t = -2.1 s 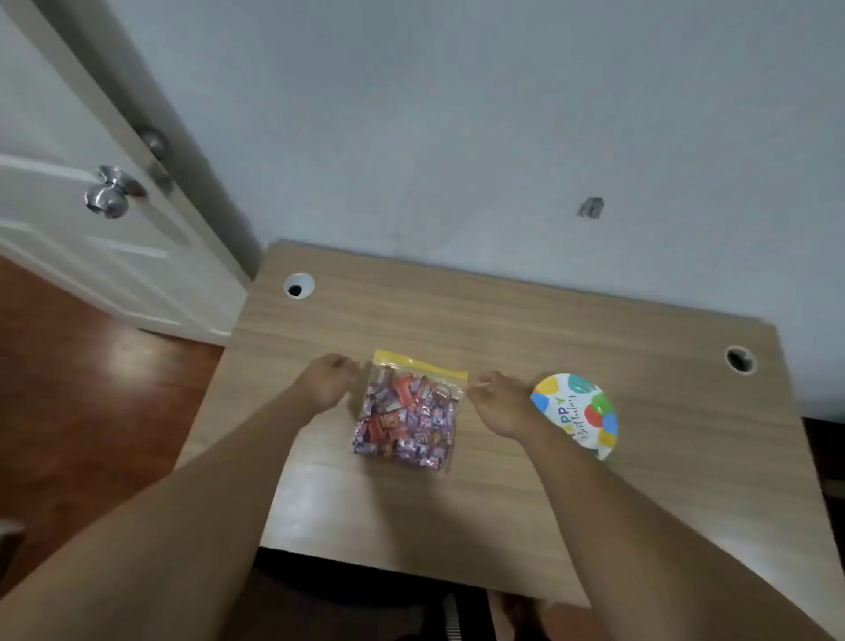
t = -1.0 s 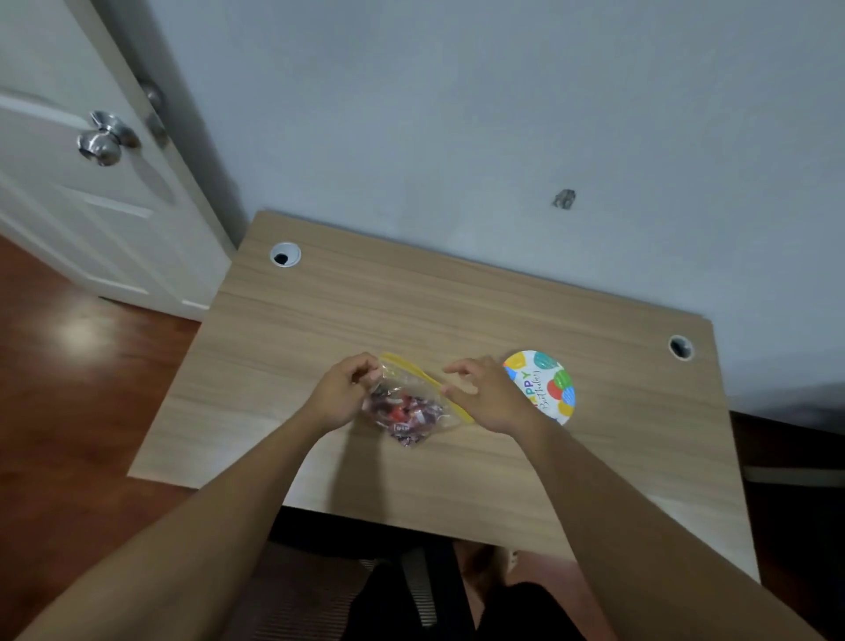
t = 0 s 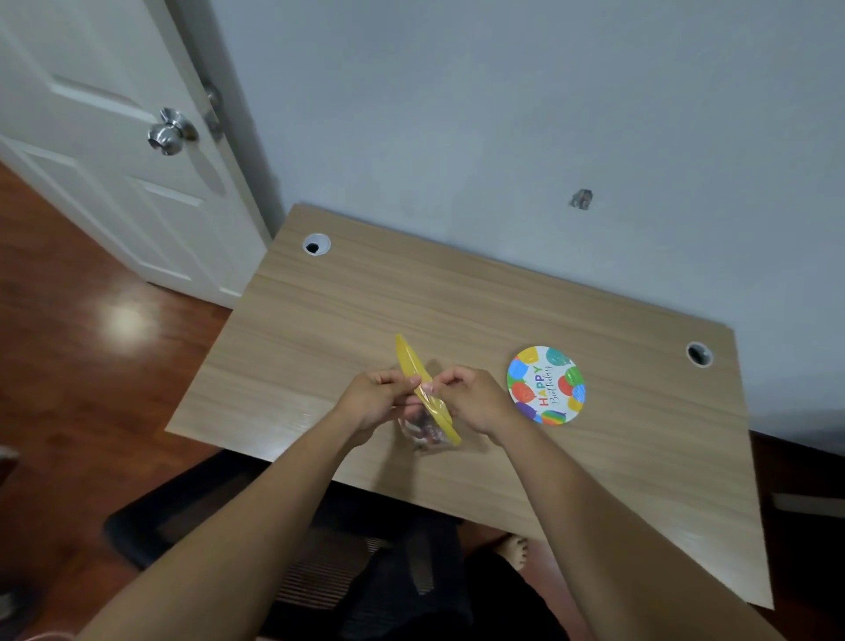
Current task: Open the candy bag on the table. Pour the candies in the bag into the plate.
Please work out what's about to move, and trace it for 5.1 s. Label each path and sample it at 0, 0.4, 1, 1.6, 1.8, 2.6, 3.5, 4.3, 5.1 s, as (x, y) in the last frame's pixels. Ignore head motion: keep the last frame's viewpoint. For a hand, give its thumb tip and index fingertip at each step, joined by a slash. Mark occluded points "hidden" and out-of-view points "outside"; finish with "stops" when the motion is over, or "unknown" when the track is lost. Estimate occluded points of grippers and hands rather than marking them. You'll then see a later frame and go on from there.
clear zip bag with yellow seal: (426, 397) (438, 393) (440, 387) (450, 386) (455, 377) (535, 378) (571, 422) (561, 432) (565, 438)
pile of wrapped candies: (421, 427) (441, 428) (433, 417) (446, 378) (453, 375) (527, 403) (569, 443) (560, 448) (563, 448)
left hand: (420, 382)/(418, 390) (423, 380)/(420, 389) (423, 373)/(423, 381) (410, 373)/(399, 371) (417, 383)/(410, 355) (512, 366)/(510, 390) (569, 391)/(560, 395) (559, 403)/(559, 401) (563, 412)/(554, 433)
right hand: (425, 389)/(435, 394) (439, 376)/(447, 384) (461, 372)/(459, 377) (500, 356)/(506, 360) (494, 346)/(503, 351) (585, 323)/(564, 335) (592, 408)/(580, 417) (578, 422)/(578, 422) (579, 426)/(575, 428)

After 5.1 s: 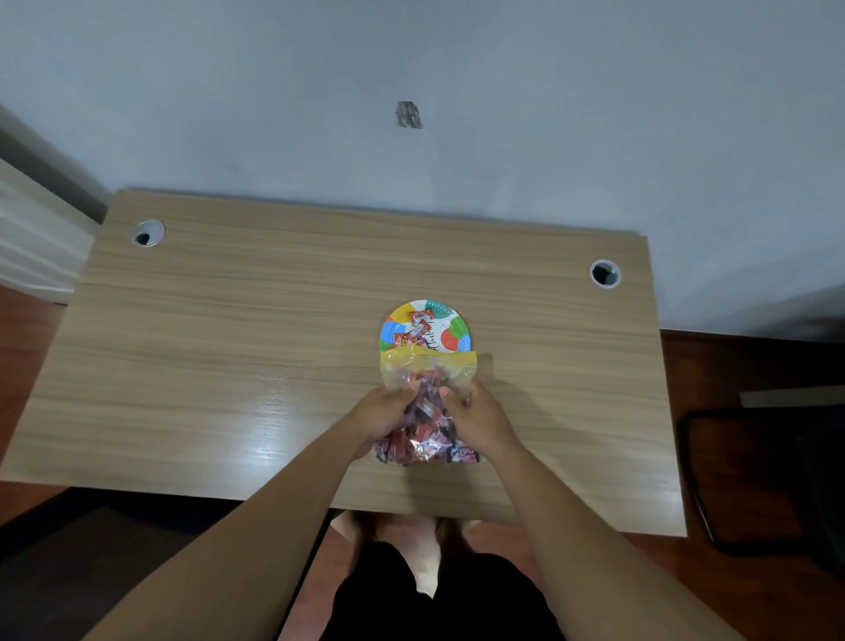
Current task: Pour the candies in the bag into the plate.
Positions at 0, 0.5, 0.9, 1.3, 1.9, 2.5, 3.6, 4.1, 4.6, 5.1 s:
pile of wrapped candies: (426, 418) (427, 416) (427, 398) (429, 335) stops
left hand: (420, 379)/(423, 401) (421, 387)/(423, 404) (417, 389)/(421, 400) (419, 399)/(426, 409) (415, 416)/(418, 415) (417, 430)/(424, 407) (413, 401)/(417, 398) (416, 392)/(415, 391) (413, 387)/(418, 385) (412, 386)/(412, 386)
right hand: (443, 389)/(448, 390) (443, 398)/(454, 410) (444, 395)/(451, 406) (446, 397)/(449, 400) (445, 402)/(460, 418) (450, 406)/(462, 419) (449, 397)/(454, 401) (437, 393)/(445, 386) stops

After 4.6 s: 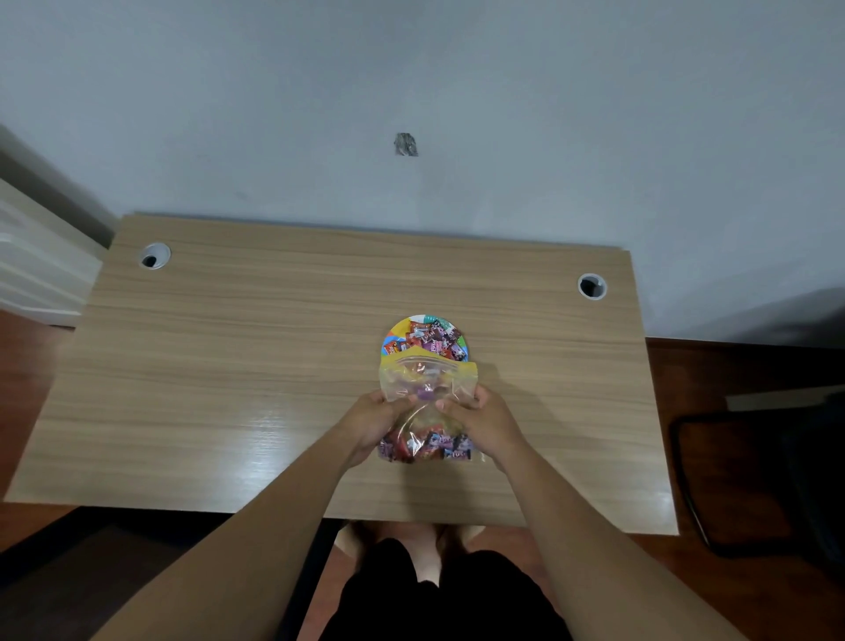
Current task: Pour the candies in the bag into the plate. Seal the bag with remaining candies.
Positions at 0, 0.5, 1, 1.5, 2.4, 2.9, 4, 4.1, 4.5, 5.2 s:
clear zip bag with yellow seal: (428, 406) (425, 403) (418, 409) (352, 382) (250, 378) (229, 380) (233, 381) (231, 377) stops
left hand: (416, 398)/(420, 396) (415, 397)/(414, 397) (381, 373)/(398, 383) (289, 371)/(297, 370) (197, 366)/(185, 363) (169, 367)/(164, 367) (151, 364)/(142, 367) (148, 365)/(137, 367) (140, 356)/(139, 358) (119, 359)/(108, 365)
right hand: (437, 405)/(446, 393) (436, 401)/(440, 394) (449, 392)/(441, 405) (380, 388)/(380, 402) (200, 369)/(217, 360) (173, 371)/(187, 364) (181, 368)/(209, 363) (190, 368)/(219, 366) (178, 363)/(210, 357) (208, 380)/(243, 374)

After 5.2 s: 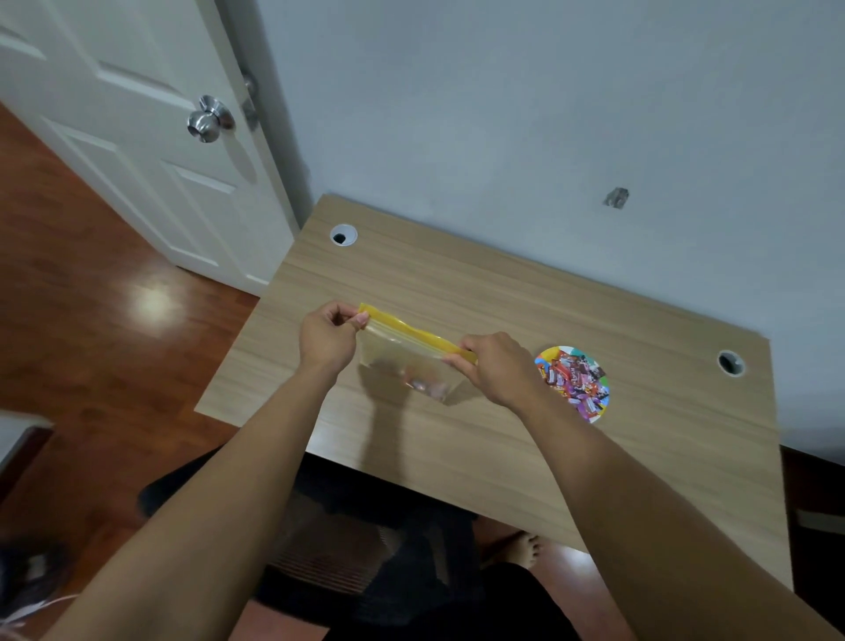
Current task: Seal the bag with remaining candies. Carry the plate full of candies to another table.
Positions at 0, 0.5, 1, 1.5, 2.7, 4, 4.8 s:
clear zip bag with yellow seal: (412, 355) (417, 355) (353, 330) (415, 340) (443, 340) stops
colorful birthday paper plate: (572, 385) (572, 385) (572, 385) (572, 385) (572, 385) (574, 385) (567, 401)
pile of wrapped candies: (574, 383) (574, 383) (574, 383) (574, 383) (574, 383) (576, 385) (569, 400)
left hand: (363, 317)/(361, 321) (373, 325)/(370, 327) (315, 310)/(314, 314) (385, 306)/(387, 305) (557, 432)/(543, 423) (544, 359)/(540, 364) (531, 384)/(539, 390)
right hand: (444, 355)/(462, 358) (460, 366)/(478, 374) (578, 405)/(572, 407) (587, 411)/(584, 419) (607, 412)/(595, 421) (582, 412)/(600, 407) (602, 415)/(602, 416)

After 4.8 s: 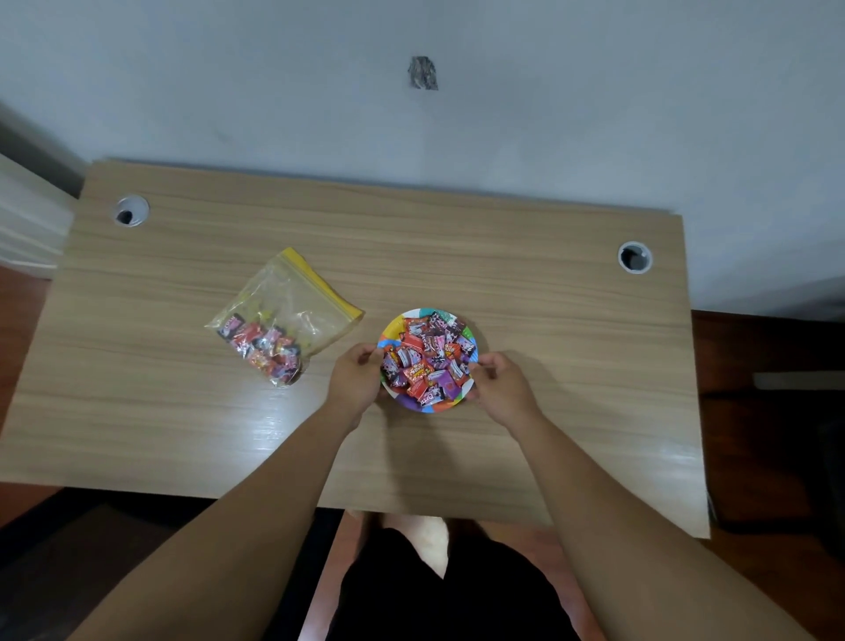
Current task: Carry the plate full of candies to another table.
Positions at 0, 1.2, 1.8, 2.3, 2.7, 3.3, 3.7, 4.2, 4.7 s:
colorful birthday paper plate: (428, 359) (542, 479) outside outside outside outside outside outside outside
pile of wrapped candies: (429, 358) (545, 483) outside outside outside outside outside outside outside
left hand: (379, 351)/(389, 356) (481, 447)/(481, 463) outside outside outside outside outside outside outside
right hand: (472, 366)/(471, 367) (613, 500)/(599, 503) outside outside outside outside outside outside outside

